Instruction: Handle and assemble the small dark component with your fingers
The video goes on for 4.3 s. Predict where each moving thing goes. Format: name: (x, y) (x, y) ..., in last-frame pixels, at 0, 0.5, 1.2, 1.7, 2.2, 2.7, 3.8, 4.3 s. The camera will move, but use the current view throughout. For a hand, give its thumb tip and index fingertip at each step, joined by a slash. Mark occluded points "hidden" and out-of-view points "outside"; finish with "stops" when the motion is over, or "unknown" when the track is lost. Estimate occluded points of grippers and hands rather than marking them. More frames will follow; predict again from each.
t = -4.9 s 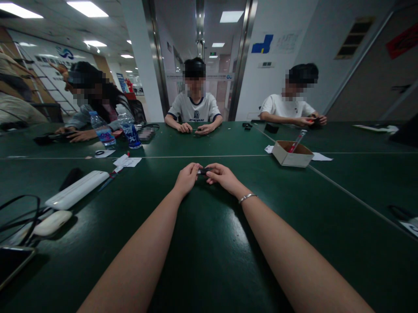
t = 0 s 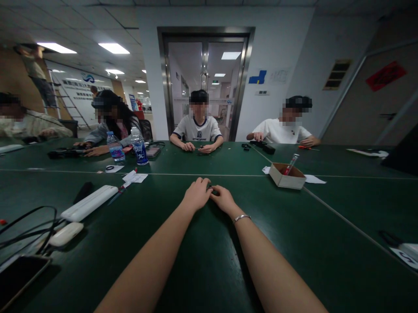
left hand: (211, 189)/(211, 184) (205, 191)/(205, 190) stops

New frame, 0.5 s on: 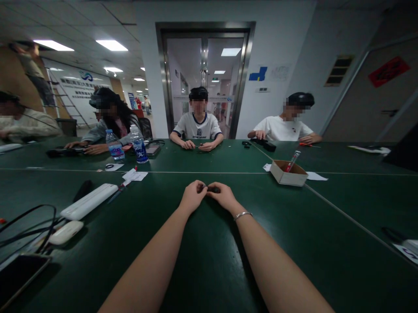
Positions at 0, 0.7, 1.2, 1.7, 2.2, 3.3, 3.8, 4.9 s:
right hand: (207, 193)/(207, 189) (212, 187)/(209, 183) (213, 186)/(211, 181) (212, 187)/(211, 182) (212, 188)/(211, 182) (211, 189)/(210, 183) stops

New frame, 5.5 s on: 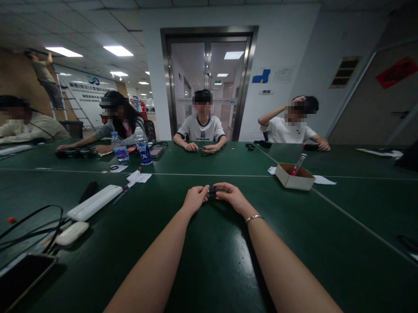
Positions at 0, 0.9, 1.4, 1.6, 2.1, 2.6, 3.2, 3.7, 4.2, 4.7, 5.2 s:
left hand: (209, 186)/(208, 196) (210, 189)/(209, 190) (210, 192)/(211, 187) (210, 192)/(211, 187) (210, 192)/(211, 186) (207, 185)/(208, 191) (208, 187)/(209, 187) stops

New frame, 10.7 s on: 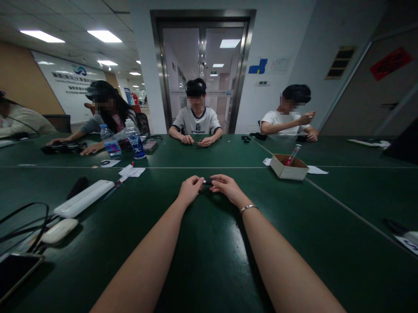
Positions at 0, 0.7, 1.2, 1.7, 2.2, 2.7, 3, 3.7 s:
right hand: (211, 183)/(211, 178) (211, 182)/(212, 178) (211, 182)/(211, 178) (211, 182)/(212, 178) (211, 182)/(211, 178) (211, 183)/(211, 178) (210, 182)/(211, 178) (201, 192)/(202, 180)

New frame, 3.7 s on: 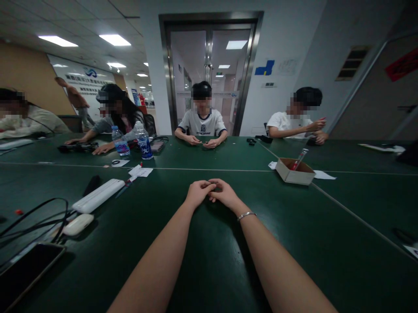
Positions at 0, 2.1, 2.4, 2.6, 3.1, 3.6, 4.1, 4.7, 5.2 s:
small black component with a metal tip: (213, 187) (188, 202) (210, 174) (214, 179) stops
left hand: (215, 185)/(214, 187) (186, 200)/(188, 197) (208, 173)/(206, 173) (213, 179)/(210, 177) (210, 179)/(208, 176) (210, 176)/(207, 179) (208, 174)/(206, 181) (203, 173)/(204, 182) (204, 174)/(205, 185)

